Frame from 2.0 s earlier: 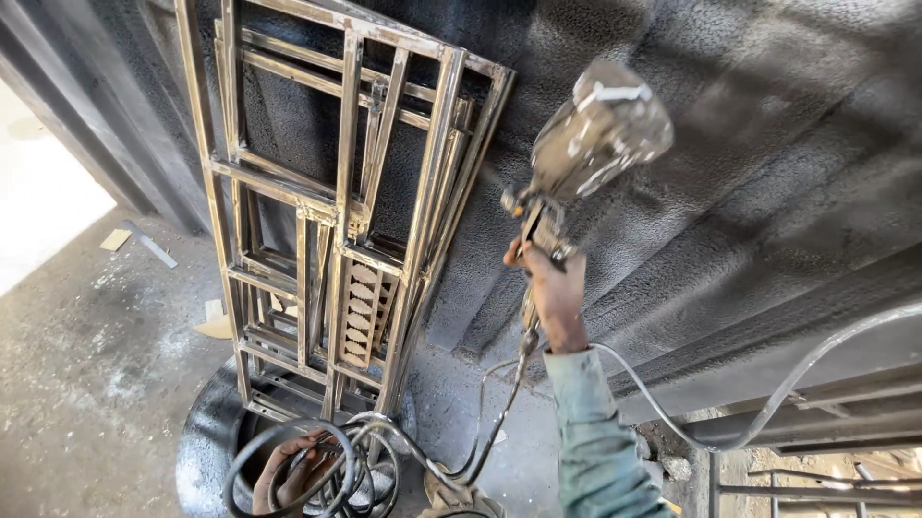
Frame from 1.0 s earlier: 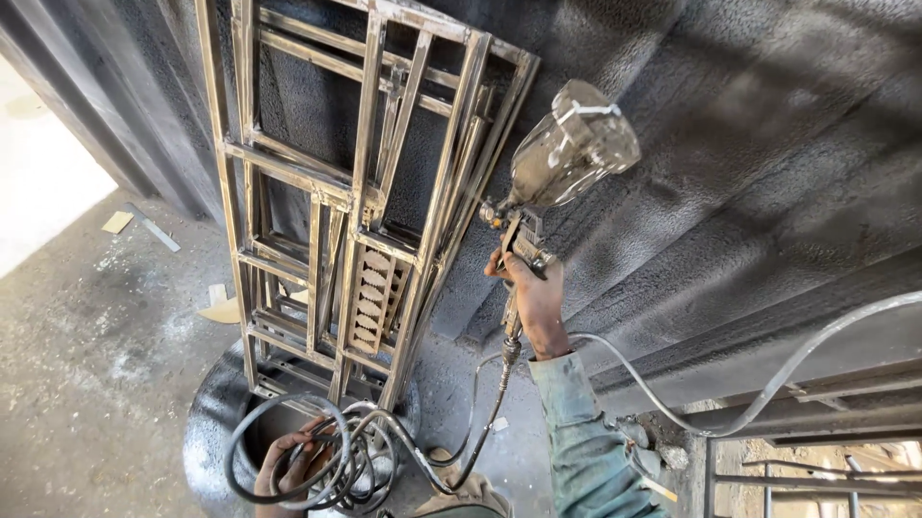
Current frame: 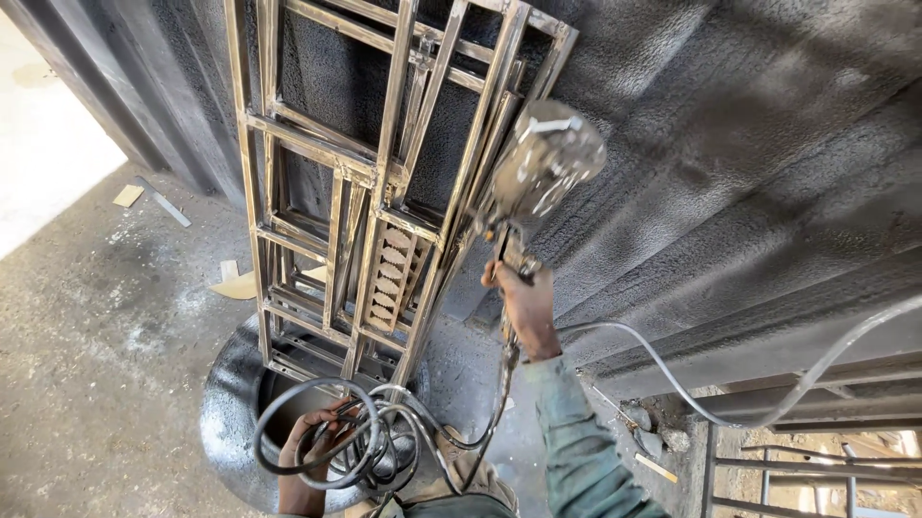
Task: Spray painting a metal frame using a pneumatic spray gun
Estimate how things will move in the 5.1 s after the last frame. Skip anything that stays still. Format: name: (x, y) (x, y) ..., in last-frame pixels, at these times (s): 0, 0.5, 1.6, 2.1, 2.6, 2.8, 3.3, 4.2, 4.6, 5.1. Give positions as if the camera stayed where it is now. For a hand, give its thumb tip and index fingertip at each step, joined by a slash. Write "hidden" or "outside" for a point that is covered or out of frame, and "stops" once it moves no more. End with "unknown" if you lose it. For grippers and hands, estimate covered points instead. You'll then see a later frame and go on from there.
metal spray gun with paint cup: (524, 201) (621, 39) (514, 236) (531, 236) (624, 130) (667, 92) (622, 158) (497, 300) (484, 292) (563, 224)
coiled gray air hose: (349, 435) (335, 430) (382, 474) (393, 479) (379, 451) (374, 441) (377, 443) (402, 467) (394, 474) (392, 468)
left hand: (333, 429)/(333, 422) (318, 431)/(324, 428) (341, 481)/(348, 477) (372, 475)/(374, 462) unknown
right hand: (494, 264)/(487, 262) (563, 119)/(557, 108) (497, 296)/(491, 289) (510, 291)/(504, 283) (574, 197)/(569, 185) (603, 161)/(602, 149) (576, 215)/(569, 201) (478, 342)/(475, 340) (473, 341)/(468, 336) (525, 277)/(519, 262)

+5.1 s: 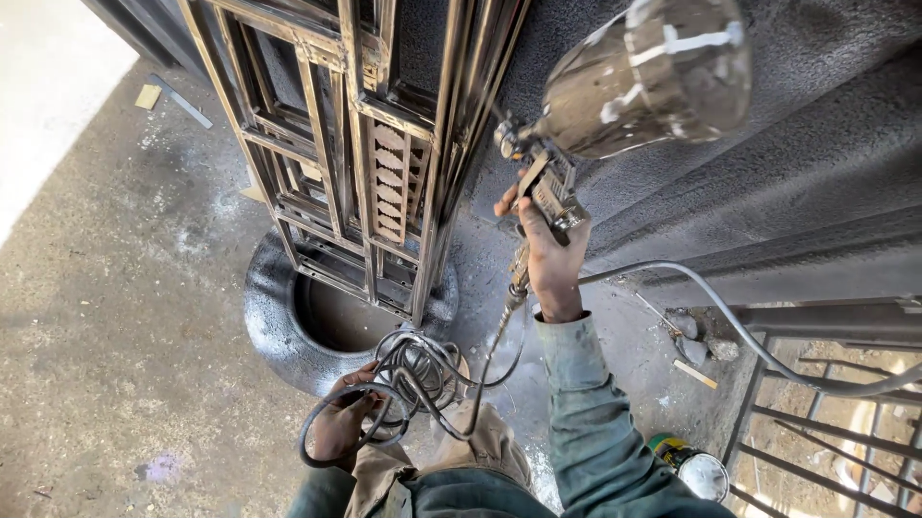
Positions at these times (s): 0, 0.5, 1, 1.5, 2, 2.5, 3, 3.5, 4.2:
metal spray gun with paint cup: (581, 122) (511, 200) (481, 258) (506, 232) (494, 262) (496, 256) (552, 192) (628, 137) (519, 232)
coiled gray air hose: (392, 391) (391, 404) (393, 401) (398, 396) (422, 383) (445, 372) (453, 363) (437, 377) (453, 359)
left hand: (376, 395)/(378, 385) (373, 406)/(370, 397) (368, 419)/(367, 394) (380, 409)/(373, 394) (400, 397)/(395, 387) (419, 397)/(419, 382) (430, 377)/(427, 370) (422, 397)/(418, 383) (431, 377)/(418, 357)
right hand: (522, 200)/(518, 178) (480, 254)/(476, 245) (466, 304)/(459, 310) (473, 280)/(472, 269) (474, 299)/(471, 301) (484, 302)/(483, 298) (522, 237)/(518, 227) (571, 187)/(568, 169) (504, 278)/(509, 282)

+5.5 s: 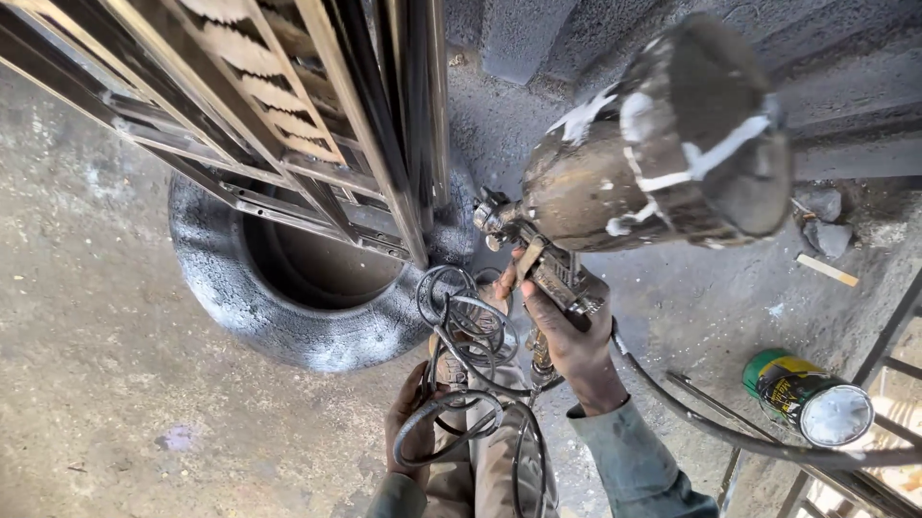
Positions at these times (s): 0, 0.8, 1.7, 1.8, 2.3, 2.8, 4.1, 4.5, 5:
metal spray gun with paint cup: (583, 194) (495, 251) (557, 265) (579, 279) (522, 268) (515, 265) (541, 226) (505, 239) (526, 217)
coiled gray air hose: (464, 360) (466, 386) (462, 382) (462, 380) (474, 383) (484, 390) (496, 363) (488, 368) (482, 358)
left hand: (445, 396)/(427, 364) (440, 418)/(431, 389) (436, 412)/(424, 383) (435, 409)/(422, 380) (440, 407)/(428, 380) (453, 410)/(444, 385) (467, 371)/(457, 347) (459, 374)/(448, 351) (457, 373)/(446, 348)
right hand: (526, 284)/(514, 259) (484, 314)/(482, 313) (496, 342)/(497, 323) (501, 344)/(501, 318) (492, 333)/(487, 328) (497, 332)/(492, 334) (506, 293)/(505, 272) (486, 304)/(496, 285) (495, 282)/(494, 269)

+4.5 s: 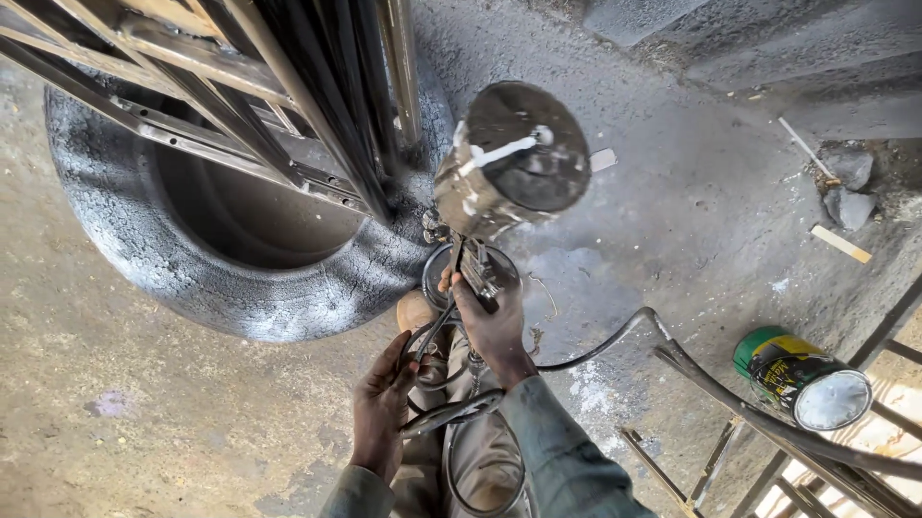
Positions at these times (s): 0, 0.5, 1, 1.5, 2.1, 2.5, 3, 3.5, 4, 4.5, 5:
metal spray gun with paint cup: (483, 199) (511, 170) (625, 141) (505, 173) (520, 148) (730, 31) outside hidden hidden hidden hidden
coiled gray air hose: (454, 360) (447, 348) (449, 341) (454, 349) (439, 346) (450, 342) (472, 295) (559, 266) (601, 236) hidden hidden
left hand: (417, 367)/(406, 336) (414, 367)/(403, 333) (430, 341)/(422, 307) (425, 337)/(423, 316) (416, 343)/(417, 318) (411, 344)/(414, 305) (418, 335)/(405, 283) (499, 318)/(447, 237) (518, 339)/(454, 206) unknown
right hand: (453, 283)/(468, 259) (465, 258)/(464, 240) (504, 227)/(508, 192) (465, 245)/(458, 250) (454, 238)/(464, 218) (498, 209)/(512, 173) (635, 160)/(604, 102) unknown

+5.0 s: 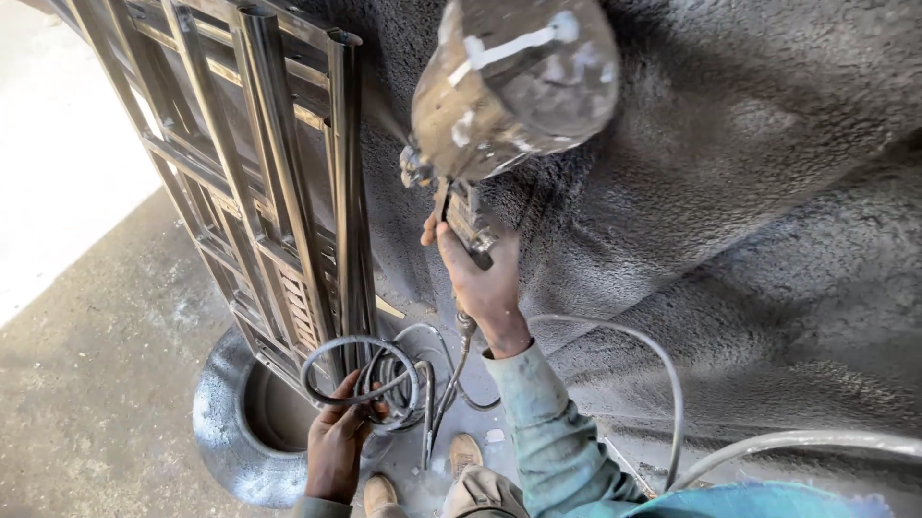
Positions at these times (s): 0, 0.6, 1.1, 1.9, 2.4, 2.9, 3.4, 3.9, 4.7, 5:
metal spray gun with paint cup: (464, 132) (446, 202) (452, 207) (442, 85) (391, 231) (390, 278) (414, 287) (479, 154) (420, 238) (407, 228)
coiled gray air hose: (372, 380) (385, 390) (380, 393) (338, 392) (339, 394) (345, 416) (343, 415) (375, 395) (334, 420) (299, 457)
left hand: (364, 402)/(358, 375) (362, 406)/(354, 379) (355, 408)/(347, 382) (319, 417)/(312, 391) (317, 412)/(306, 391) (310, 430)/(304, 407) (314, 430)/(312, 408) (351, 414)/(354, 396) (316, 443)/(305, 421) (263, 490)/(259, 455)
right hand: (438, 225)/(428, 228) (439, 283)/(431, 289) (441, 290)/(430, 302) (398, 194)/(385, 172) (384, 310)/(377, 314) (389, 347)/(381, 355) (400, 355)/(391, 353) (431, 256)/(424, 240) (409, 323)/(396, 324) (380, 317)/(371, 304)

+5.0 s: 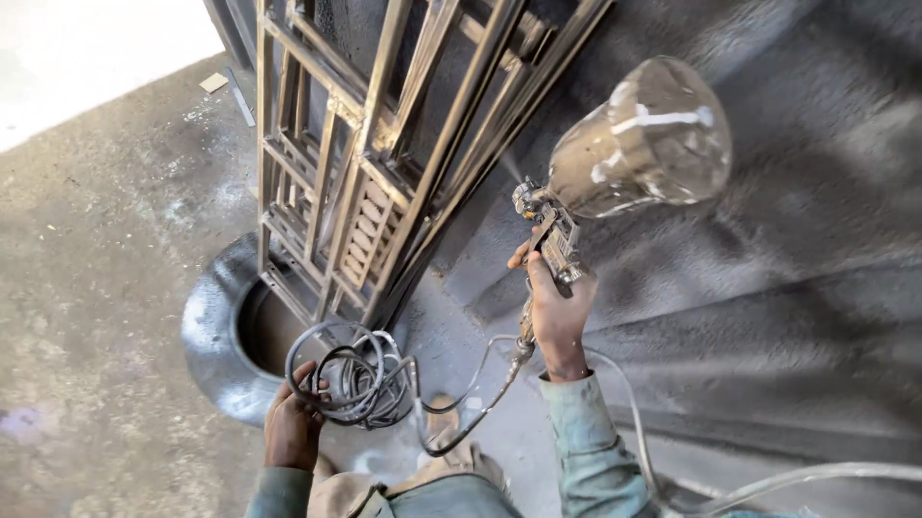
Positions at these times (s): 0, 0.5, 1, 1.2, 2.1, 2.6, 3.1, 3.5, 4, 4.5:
metal spray gun with paint cup: (591, 180) (490, 264) (469, 272) (453, 267) (424, 225) (398, 143) outside (418, 55) (380, 175) (350, 247)
coiled gray air hose: (350, 374) (222, 413) (227, 387) (229, 364) (196, 320) (207, 321) (236, 315) (232, 319) (195, 322) (210, 345)
left hand: (314, 396)/(310, 364) (172, 410)/(187, 378) (165, 363)/(183, 350) (177, 327)/(192, 317) (152, 287)/(166, 277) (163, 289)/(175, 279) (175, 290)/(182, 276) (171, 298)/(183, 282) (143, 298)/(157, 282) (154, 328)/(170, 316)
right hand: (532, 254)/(527, 240) (439, 319)/(431, 314) (416, 317)/(406, 315) (400, 315)/(390, 313) (357, 266)/(373, 254) (364, 224)/(388, 208) (403, 120)/(446, 93) (380, 172)/(412, 151) (349, 252)/(386, 238) (326, 308)/(348, 295)

